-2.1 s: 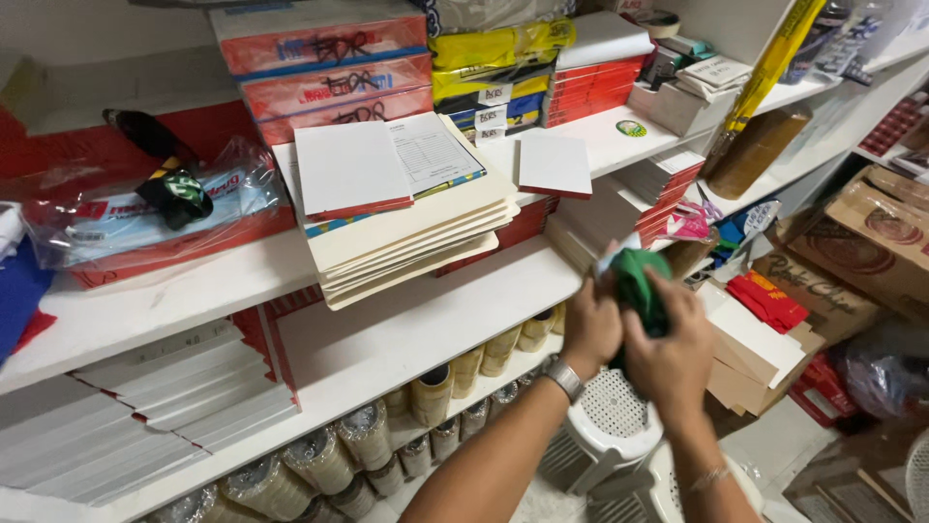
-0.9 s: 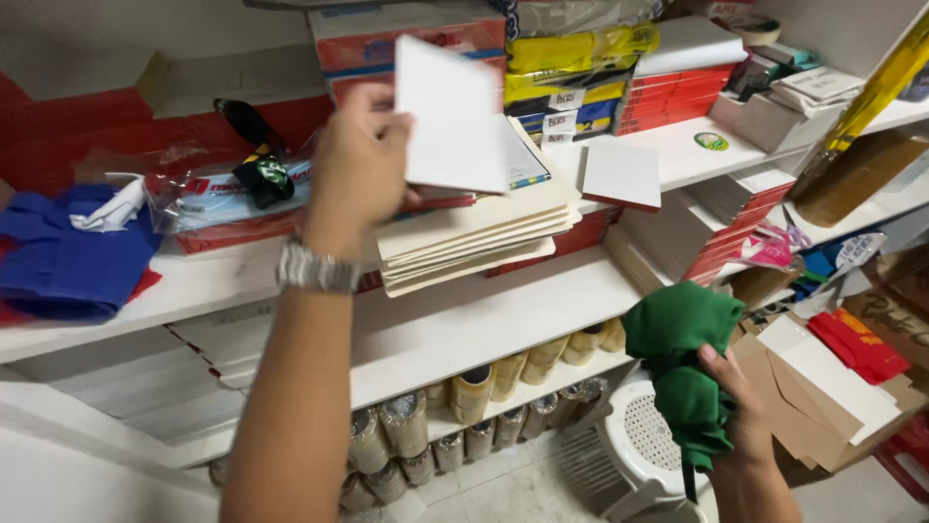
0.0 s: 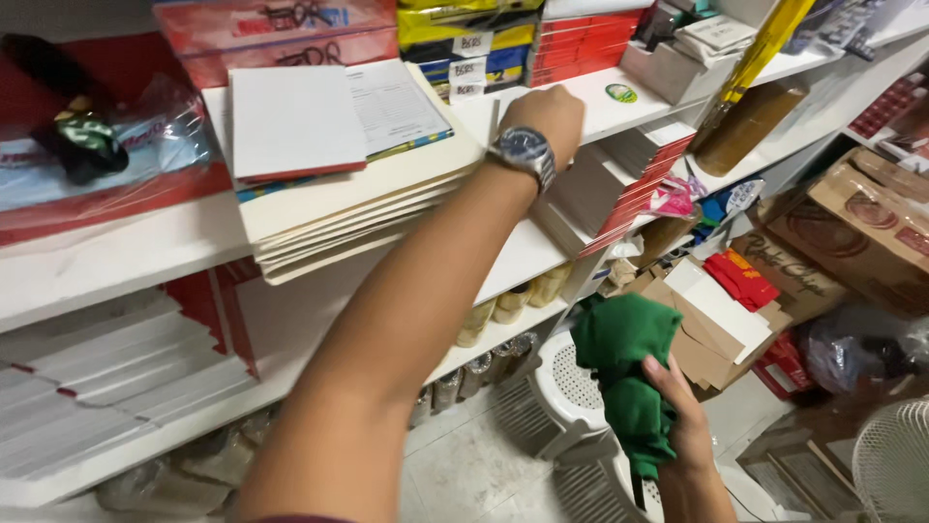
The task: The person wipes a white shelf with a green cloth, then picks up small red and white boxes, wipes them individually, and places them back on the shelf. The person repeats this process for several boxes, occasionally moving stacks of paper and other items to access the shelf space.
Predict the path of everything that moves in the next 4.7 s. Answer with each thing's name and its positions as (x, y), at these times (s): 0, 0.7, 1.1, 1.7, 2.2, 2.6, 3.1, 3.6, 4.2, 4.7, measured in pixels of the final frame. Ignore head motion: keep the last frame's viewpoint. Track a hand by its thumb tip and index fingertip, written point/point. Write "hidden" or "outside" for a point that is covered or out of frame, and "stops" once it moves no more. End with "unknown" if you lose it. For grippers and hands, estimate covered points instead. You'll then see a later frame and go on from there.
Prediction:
green cloth: (630, 370) (651, 383) (716, 305) (602, 261) (602, 246) (606, 295) (669, 296) (643, 299) (596, 331) (574, 338)
white notepad with red spine: (511, 110) (599, 208) (664, 282) (572, 265) (569, 269) (556, 258) (617, 298) (605, 305) (510, 143) (271, 90)
left hand: (557, 125)/(563, 133) (605, 99)/(570, 91) (662, 237)/(686, 246) (589, 235)/(599, 208) (556, 230)/(608, 215) (551, 277)/(540, 199) (605, 313)/(583, 266) (589, 277)/(591, 310) (446, 99)/(483, 135) (227, 93)/(254, 85)
right hand: (653, 368)/(633, 340) (672, 383)/(652, 360) (728, 294)/(747, 273) (594, 268)/(620, 237) (587, 267)/(614, 223) (593, 307)/(627, 271) (669, 296)/(641, 285) (652, 300)/(658, 270) (617, 315)/(577, 322) (591, 322)/(563, 330)

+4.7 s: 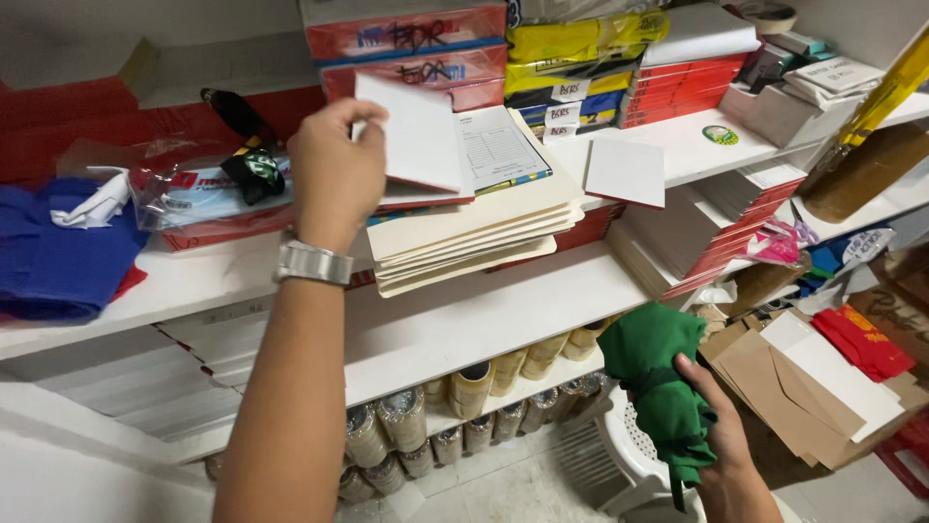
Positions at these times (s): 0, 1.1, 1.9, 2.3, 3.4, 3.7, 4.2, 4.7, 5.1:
green cloth: (660, 381) (765, 427) (720, 288) (697, 302) (730, 367) (675, 396) (692, 405) (604, 138) (664, 145)
white notepad with red spine: (408, 134) (422, 155) (422, 155) (422, 155) (422, 155) (422, 155) (422, 155) hidden hidden
white notepad with red spine: (626, 171) (647, 189) (682, 327) (666, 335) (681, 316) (676, 296) (645, 281) (458, 82) (461, 143)
left hand: (373, 135)/(393, 129) (656, 234)/(661, 244) (673, 280)/(706, 261) (653, 289)/(708, 291) (686, 324)/(640, 276) (655, 294)/(649, 253) (689, 319)/(643, 244) (508, 83)/(413, 93) (454, 98)/(399, 127)
right hand: (681, 366)/(647, 371) (793, 420)/(765, 420) (705, 303)/(729, 274) (685, 328)/(706, 288) (751, 376)/(768, 338) (689, 383)/(705, 360) (695, 372)/(697, 344) (617, 165)/(606, 120) (468, 221)/(463, 145)

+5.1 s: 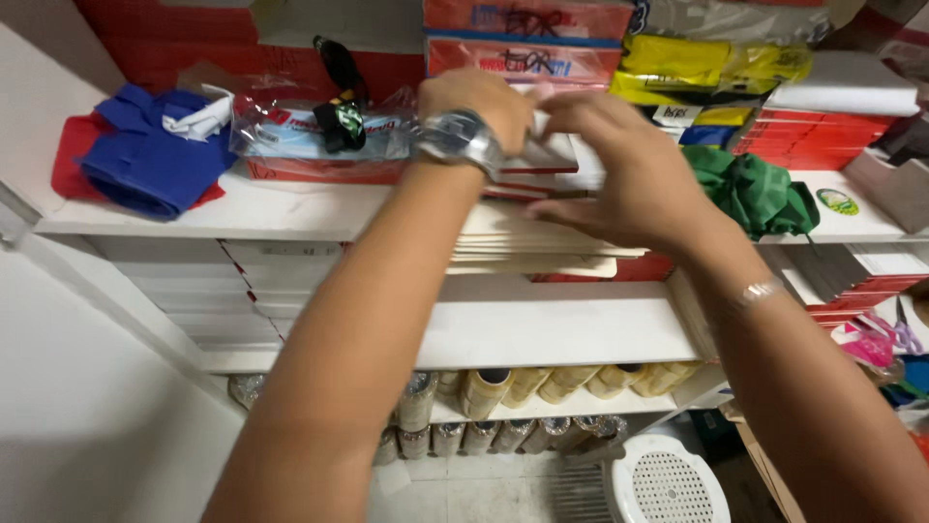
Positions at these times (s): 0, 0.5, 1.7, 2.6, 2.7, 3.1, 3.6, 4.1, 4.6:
short stack of red-spined notepads: (523, 174) (500, 133) (561, 102) outside outside outside outside outside outside
left hand: (548, 95)/(485, 113) (441, 94)/(445, 159) (526, 114)/(471, 64) (158, 9)/outside (110, 103)/(59, 26) (86, 272)/(50, 224) (85, 250)/(51, 208) (72, 251)/(44, 207) (57, 246)/(31, 204)
right hand: (528, 221)/(545, 142) (535, 187)/(494, 112) (588, 110)/(583, 93) outside outside outside outside outside (113, 3)/outside

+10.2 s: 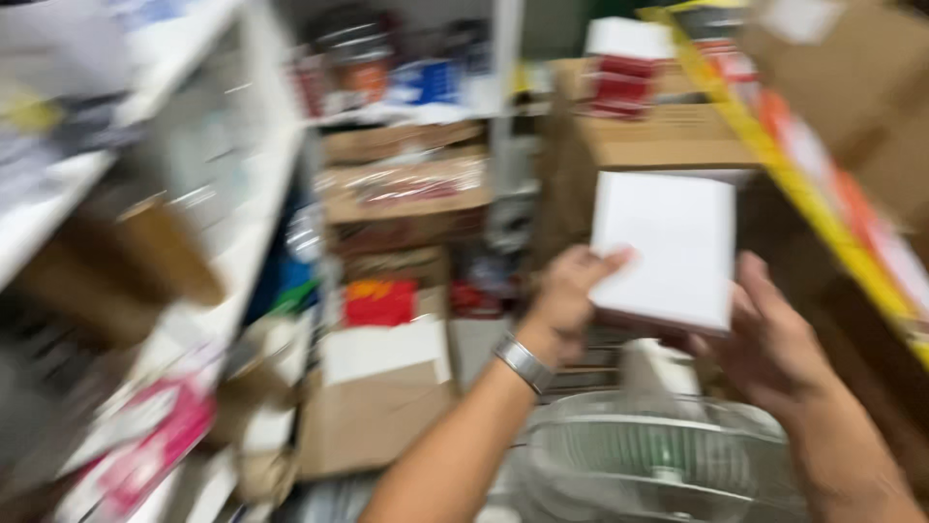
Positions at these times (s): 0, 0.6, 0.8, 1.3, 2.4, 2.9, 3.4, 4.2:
tall stack of red-spined notepads: (663, 254) outside outside hidden hidden hidden hidden hidden
left hand: (639, 264)/(633, 280) outside unknown
right hand: (761, 278)/(682, 271) outside outside unknown

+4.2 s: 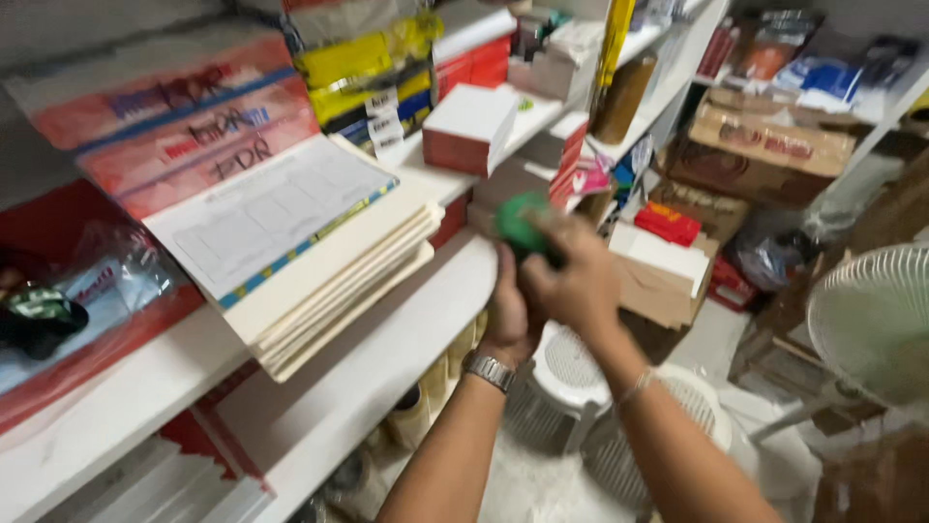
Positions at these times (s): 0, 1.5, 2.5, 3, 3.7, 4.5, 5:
green cloth: (525, 230) (558, 260) (575, 264) (565, 303) (599, 336) (613, 360) (625, 351)
white notepad with red spine: (507, 269) (513, 284) (548, 290) (524, 297) (314, 156) (274, 207) (274, 207)
left hand: (505, 250)/(540, 231) (528, 277)/(538, 260) (533, 280)/(589, 261) (508, 269)/(521, 296) (287, 145)/(266, 111) (504, 139)/(457, 115) (496, 142)/(453, 122)
right hand: (532, 265)/(526, 221) (564, 292)/(566, 240) (579, 276)/(588, 228) (537, 353)/(569, 261) (605, 328)/(597, 310) (624, 363)/(619, 339) (638, 355)/(633, 333)

